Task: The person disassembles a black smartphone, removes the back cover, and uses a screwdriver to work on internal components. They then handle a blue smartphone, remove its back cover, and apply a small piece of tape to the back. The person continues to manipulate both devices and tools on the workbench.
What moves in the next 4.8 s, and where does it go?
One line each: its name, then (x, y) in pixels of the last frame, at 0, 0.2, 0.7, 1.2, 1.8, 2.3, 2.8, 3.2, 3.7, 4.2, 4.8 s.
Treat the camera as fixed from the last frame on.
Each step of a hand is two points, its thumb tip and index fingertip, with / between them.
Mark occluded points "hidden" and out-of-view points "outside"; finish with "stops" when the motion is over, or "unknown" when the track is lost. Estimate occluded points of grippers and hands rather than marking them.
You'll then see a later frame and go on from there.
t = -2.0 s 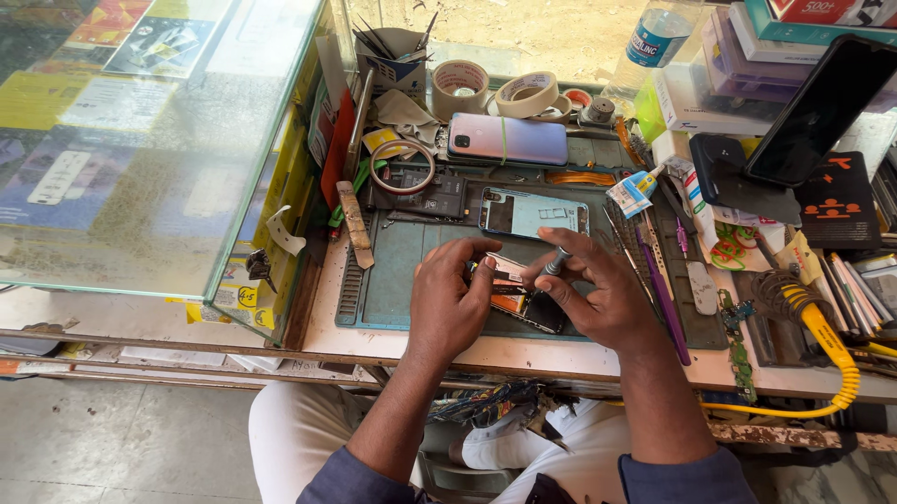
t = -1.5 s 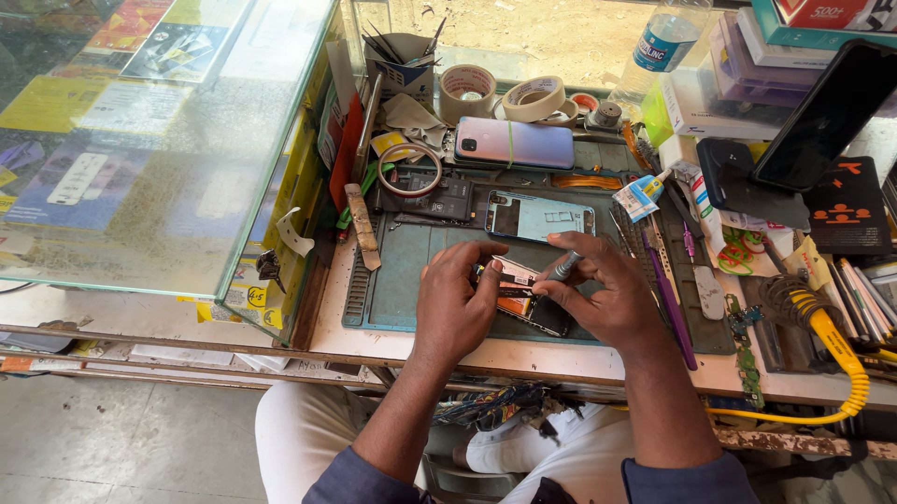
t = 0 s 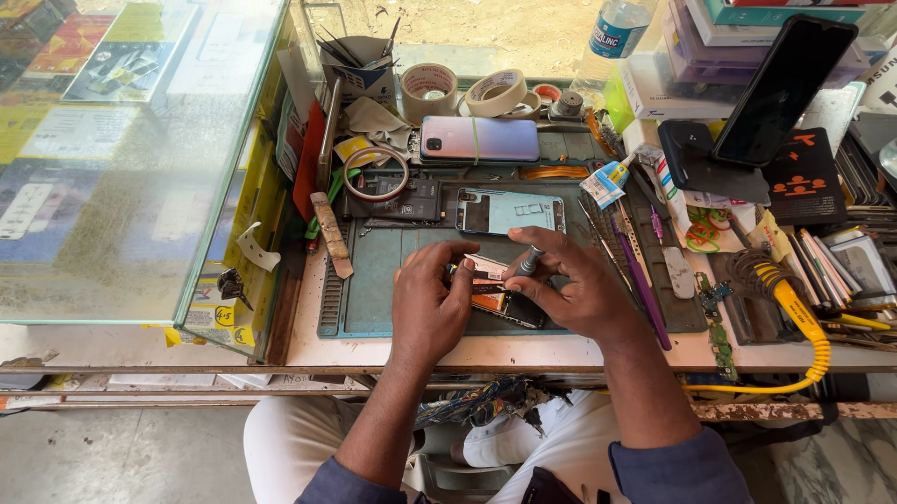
black smartphone with exposed internals: (496, 291) (495, 291) (497, 291) (499, 292) (500, 293) (495, 290) (490, 271) (496, 258) (496, 256) (497, 268) (506, 280)
silver precision screwdriver: (526, 266) (527, 264) (521, 265) (566, 229) (585, 229) (583, 234) (578, 243) stops
left hand: (465, 263)/(473, 252) (466, 262)/(472, 251) (466, 261)/(471, 252) (468, 263)/(472, 252) (504, 318)/(500, 246) (499, 324)/(493, 225) (488, 295)/(480, 232) (469, 274)/(469, 253) (479, 280)/(464, 218) (491, 309)/(482, 231) (495, 320)/(490, 248)
right hand: (515, 288)/(515, 234) (515, 289)/(517, 232) (519, 280)/(516, 235) (558, 238)/(595, 181) (578, 236)/(597, 204) (555, 223)/(561, 206) (530, 270)/(517, 250) (529, 262)/(522, 242) (524, 262)/(529, 246) (533, 257)/(524, 231) (519, 309)/(532, 230)

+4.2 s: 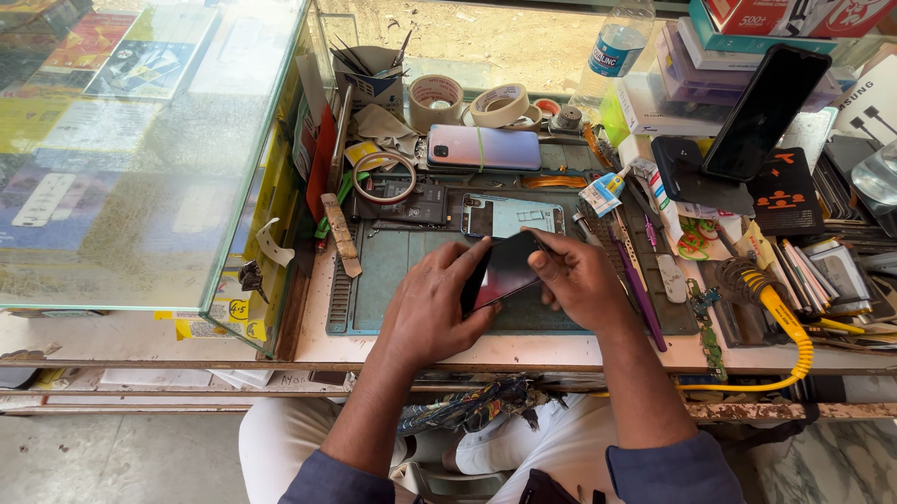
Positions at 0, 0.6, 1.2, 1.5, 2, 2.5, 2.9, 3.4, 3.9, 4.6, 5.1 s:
black smartphone with exposed internals: (498, 270) (508, 281) (508, 286) stops
left hand: (492, 309)/(485, 233) (498, 318)/(492, 250) (497, 320)/(491, 250) (504, 322)/(494, 250) stops
right hand: (532, 260)/(522, 236) (520, 308)/(533, 233) (512, 311)/(529, 247) (514, 313)/(530, 261) (516, 314)/(535, 269) stops

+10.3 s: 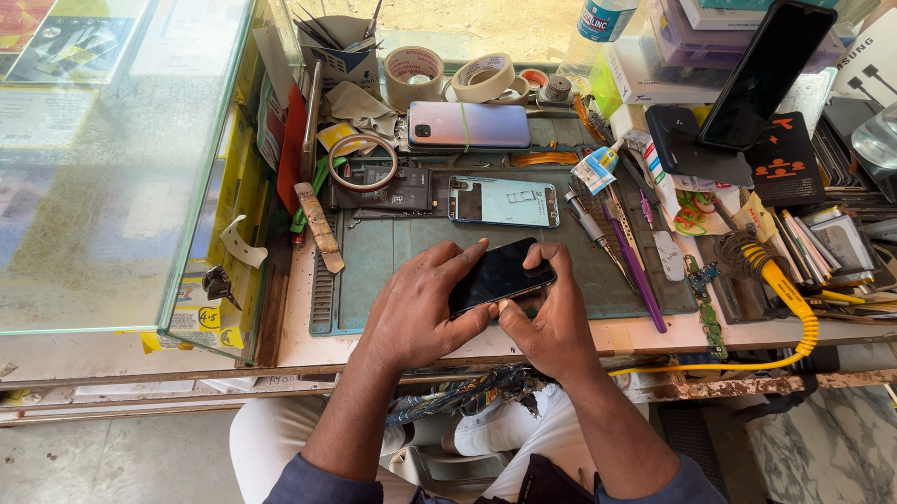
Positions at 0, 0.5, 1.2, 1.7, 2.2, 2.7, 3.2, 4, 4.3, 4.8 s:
thin red tape ring: (363, 161) (363, 161) (363, 161) (363, 161) (363, 161) (376, 134) (426, 54) (426, 69) (415, 36) (408, 62)
right hand: (506, 308)/(525, 259) (506, 308)/(526, 259) (505, 307)/(526, 260) (506, 309)/(525, 260) (461, 202)/(460, 168) (399, 154)/(398, 148) (442, 83)/(439, 78) (441, 87)/(457, 73) (416, 66)/(418, 66) (428, 80)/(423, 70)

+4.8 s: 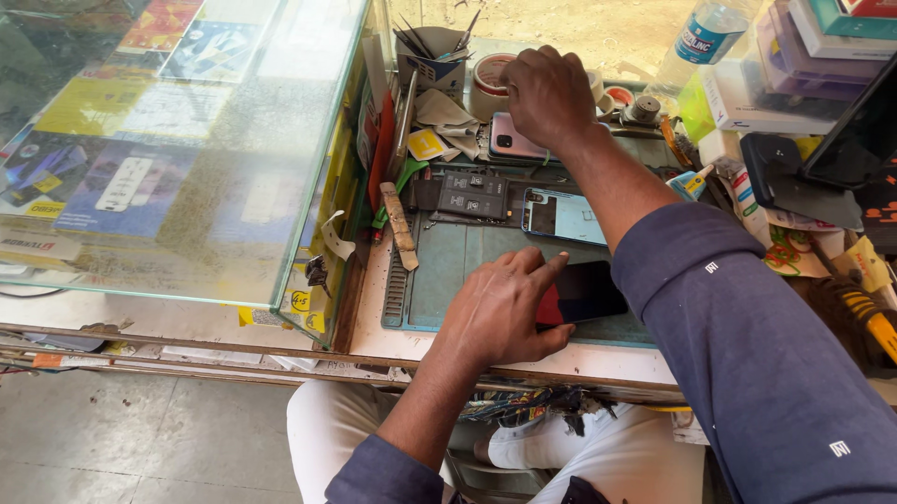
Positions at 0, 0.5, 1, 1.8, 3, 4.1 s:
cream masking tape roll: hidden (567, 93) (510, 60) (501, 75) stops
tan masking tape roll: hidden hidden hidden (577, 54) (508, 55) (508, 55)
right hand: (516, 92)/(512, 81) (591, 103)/(582, 94) (519, 81)/(517, 73) (599, 67)/(596, 61) (570, 89)/(571, 88) (569, 100)/(564, 88)

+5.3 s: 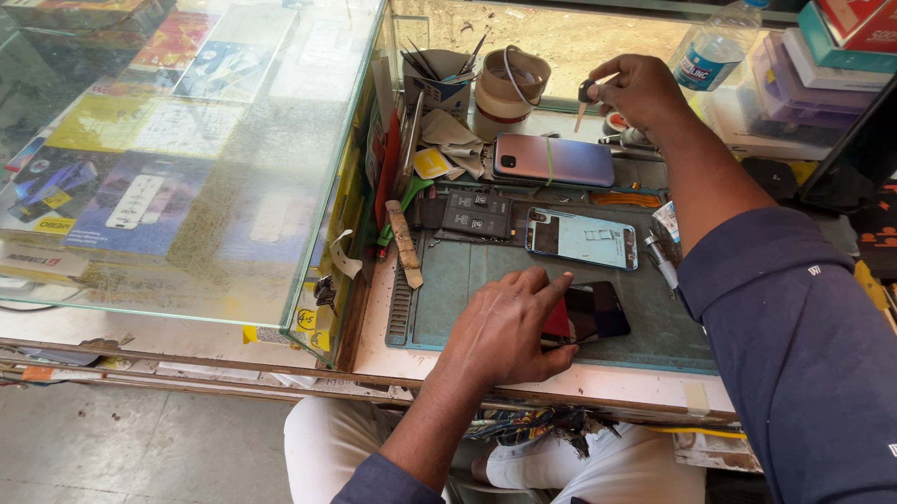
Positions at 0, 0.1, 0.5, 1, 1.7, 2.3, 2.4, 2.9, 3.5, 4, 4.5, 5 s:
black smartphone with exposed internals: (575, 312) (576, 312) (574, 313) (576, 313) (587, 307) (587, 318) (584, 322) (564, 289) (575, 287) (522, 252) (500, 255) (495, 255)
small key-like tool with black head: (583, 102) (586, 103) (587, 99) (576, 129) stops
small SIM card tray: (598, 235) (598, 235) (598, 235) (598, 235) (598, 235) (598, 235) (598, 235) hidden hidden (585, 237) (575, 287) (571, 283)
left hand: (568, 350)/(561, 273) (568, 349)/(561, 273) (565, 351)/(560, 274) (566, 348)/(563, 271) (571, 345)/(565, 263) (572, 353)/(563, 258) (576, 361)/(561, 263) (558, 313)/(557, 284) (563, 294)/(587, 293) (494, 236)/(540, 254) (472, 244)/(521, 254) (465, 248)/(514, 251)
right hand: (593, 91)/(594, 78) (594, 95)/(593, 80) (603, 92)/(605, 81) (641, 51)/(631, 47) (654, 284)/(636, 306) (681, 289)/(657, 295) (678, 288)/(656, 290) (620, 251)/(621, 240) (629, 263)/(621, 237) (594, 241)/(597, 234) (589, 275)/(589, 273) (601, 262)/(608, 217)

